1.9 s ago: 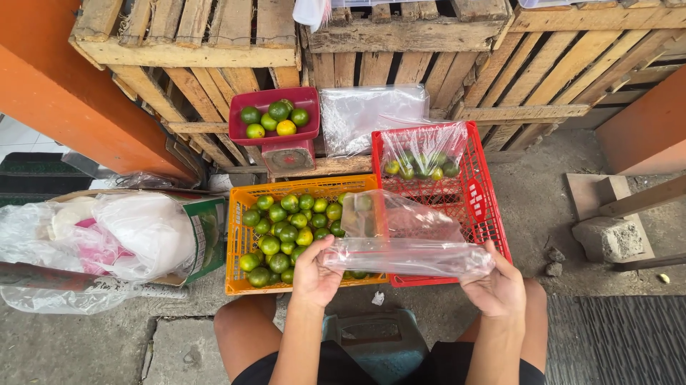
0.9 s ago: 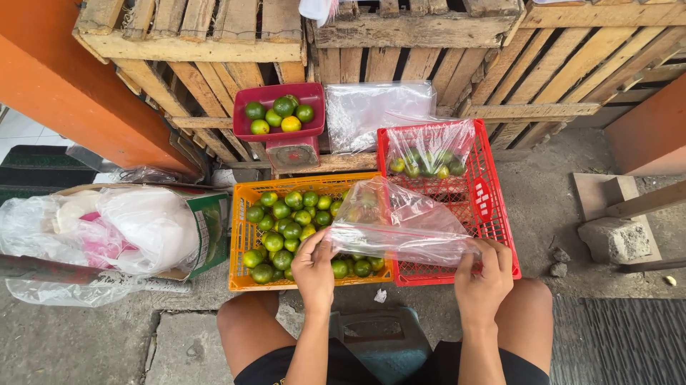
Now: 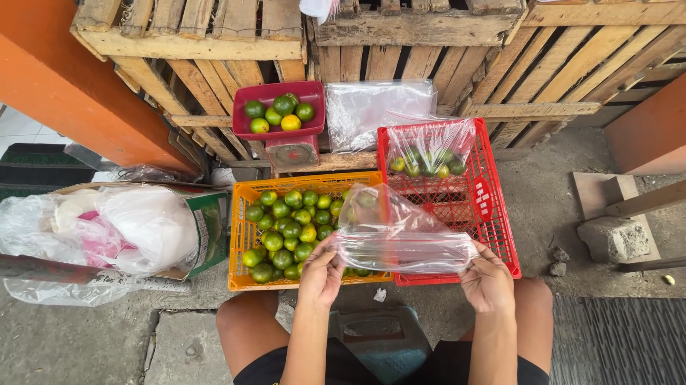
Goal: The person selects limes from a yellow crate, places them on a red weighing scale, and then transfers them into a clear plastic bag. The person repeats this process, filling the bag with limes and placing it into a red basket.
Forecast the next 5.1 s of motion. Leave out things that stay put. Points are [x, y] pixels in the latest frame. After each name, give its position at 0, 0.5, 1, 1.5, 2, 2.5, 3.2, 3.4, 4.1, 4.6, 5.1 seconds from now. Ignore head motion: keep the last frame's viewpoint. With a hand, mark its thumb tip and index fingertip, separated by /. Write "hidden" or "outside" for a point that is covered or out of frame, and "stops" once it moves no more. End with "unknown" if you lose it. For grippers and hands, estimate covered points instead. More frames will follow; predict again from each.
clear plastic bag: [401, 235] [402, 252] [403, 241] [401, 224] [409, 226] [404, 243] [390, 253] [397, 252] [397, 225] [400, 242] [405, 267]
left hand: [336, 248]/[335, 234] [346, 262]/[339, 269] [353, 257]/[349, 255] [342, 262]/[342, 241] [341, 262]/[339, 246] [350, 269]/[348, 245] [326, 259]/[325, 253] [336, 255]/[334, 252] [328, 254]/[319, 241] [339, 255]/[333, 245] [349, 269]/[349, 268]
right hand: [473, 257]/[469, 243] [471, 257]/[468, 255] [459, 271]/[462, 243] [483, 262]/[482, 237] [484, 255]/[488, 238] [482, 257]/[476, 238] [465, 273]/[459, 265] [487, 260]/[476, 252] [480, 266]/[480, 242] [480, 259]/[477, 241] [472, 268]/[467, 262]

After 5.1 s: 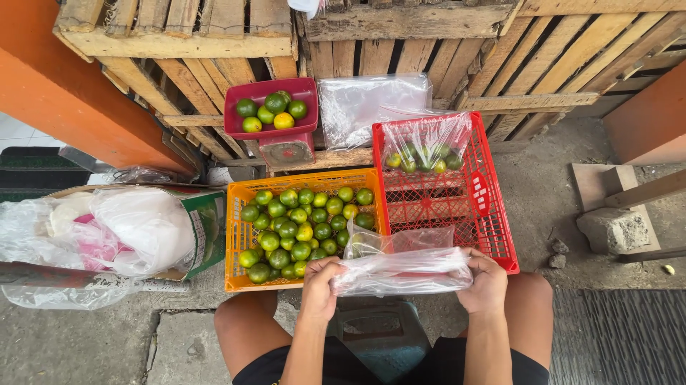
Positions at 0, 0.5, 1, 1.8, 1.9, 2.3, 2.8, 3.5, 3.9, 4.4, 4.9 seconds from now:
clear plastic bag: [401, 264] [402, 260] [392, 231] [390, 236] [399, 238] [426, 238] [462, 235] [438, 245] [433, 246] stops
left hand: [344, 268]/[344, 266] [356, 274]/[340, 262] [317, 265]/[315, 243] [336, 260]/[321, 251] [332, 268]/[325, 256] [362, 259]/[362, 245] [419, 232]/[415, 231] [429, 242]/[418, 234] [423, 245]/[420, 249] [421, 232]/[418, 232] [429, 245]/[428, 245]
right hand: [468, 263]/[463, 257] [488, 266]/[467, 247] [471, 264]/[476, 238] [453, 258]/[472, 235] [466, 252]/[469, 247] [493, 241]/[496, 226] [465, 245]/[451, 236] [451, 254]/[443, 234] [457, 238]/[455, 231] [453, 230]/[451, 225] [453, 240]/[448, 239]

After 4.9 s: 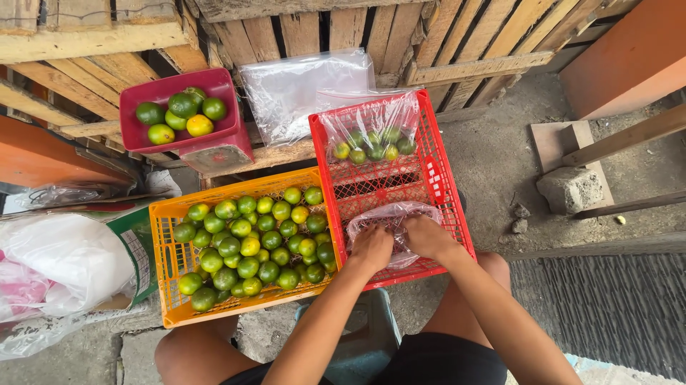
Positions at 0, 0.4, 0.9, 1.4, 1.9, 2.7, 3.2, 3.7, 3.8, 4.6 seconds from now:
dark green lime: [183, 105] [183, 105] [183, 105] [183, 105] [174, 106] [374, 223] [366, 233] [359, 230] stops
left hand: [387, 243]/[387, 242] [336, 255]/[341, 247] [239, 282]/[213, 268] [232, 278]/[214, 265] [227, 279]/[210, 267] [229, 284]/[215, 272] [232, 285]/[221, 274] [233, 285]/[221, 274] [234, 285]/[222, 274] [230, 281]/[218, 269]
right hand: [411, 235]/[406, 233] [404, 244]/[399, 237] [319, 239]/[311, 234] [204, 143]/[191, 118] [190, 114]/[163, 96] [372, 230]/[375, 210] [367, 243]/[369, 225] [371, 238]/[371, 225] [372, 233]/[375, 225] [226, 120]/[217, 97]

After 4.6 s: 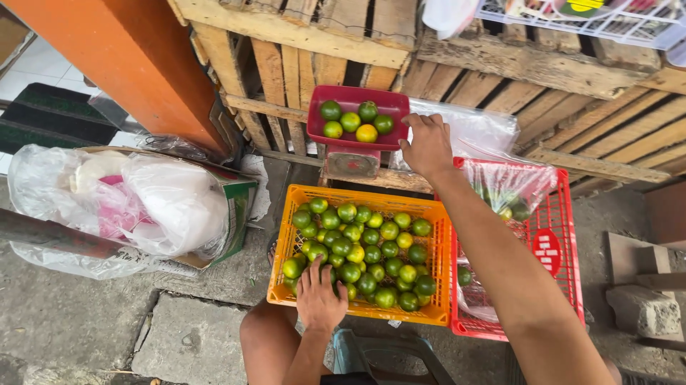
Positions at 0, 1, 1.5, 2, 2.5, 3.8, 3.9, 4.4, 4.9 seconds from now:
green lime: [384, 124] [452, 172] [488, 284] [478, 277] stops
yellow lime: [367, 134] [367, 134] [367, 134] [367, 134] [367, 134] [364, 129] [363, 129] [430, 175] [520, 280]
right hand: [402, 142]/[404, 121] [448, 178]/[459, 160] [485, 294]/[492, 278] [473, 289]/[480, 275] [476, 287]/[479, 276] [350, 136]/[378, 131] [354, 137]/[376, 131] [424, 182]/[443, 174] [515, 290]/[521, 274]

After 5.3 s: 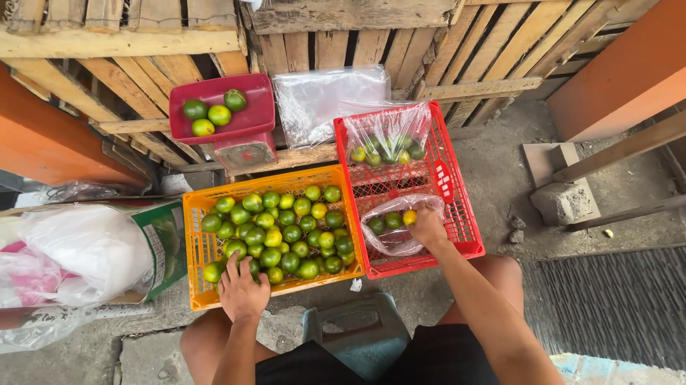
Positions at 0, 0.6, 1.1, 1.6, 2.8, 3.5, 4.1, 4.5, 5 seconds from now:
green lime with pale spot: [235, 99] [235, 99] [235, 99] [235, 99] [322, 137] [415, 237] [391, 233] [381, 240] [379, 242]
right hand: [413, 227]/[415, 211] [407, 225]/[412, 212] [419, 222]/[420, 211] [302, 152]/[305, 149] [317, 153]/[311, 126] [407, 245]/[417, 225] [388, 249]/[388, 227] [386, 252]/[388, 246] [388, 240]/[386, 239]

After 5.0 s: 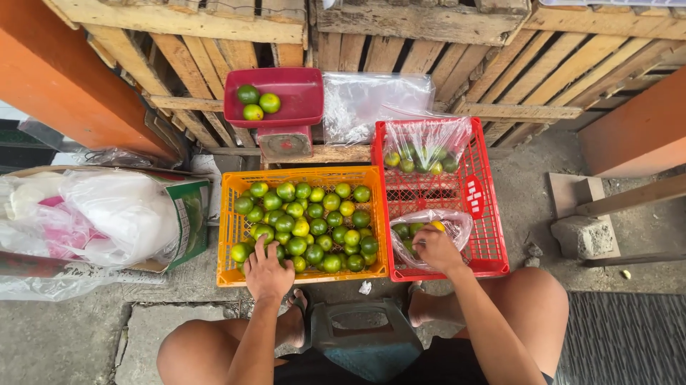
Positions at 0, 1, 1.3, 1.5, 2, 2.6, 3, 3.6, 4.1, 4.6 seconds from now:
light green lime: [270, 103] [263, 99] [268, 100] [279, 91] [438, 220] [434, 235] [429, 242] [422, 254] stops
left hand: [287, 262]/[277, 246] [304, 243]/[290, 234] [301, 245]/[290, 236] [301, 243]/[290, 236] [301, 243]/[290, 237] [299, 247]/[289, 242] [299, 246]/[289, 241] [299, 247]/[289, 242] [301, 243]/[288, 237] [300, 242]/[288, 235]
right hand: [417, 246]/[415, 245] [271, 113]/[255, 85] [271, 113]/[263, 88] [278, 106]/[275, 80] [428, 230]/[439, 205] [428, 246]/[432, 226] [429, 254]/[428, 235] [434, 239]/[432, 231] [435, 220]/[431, 214] [295, 113]/[297, 94]

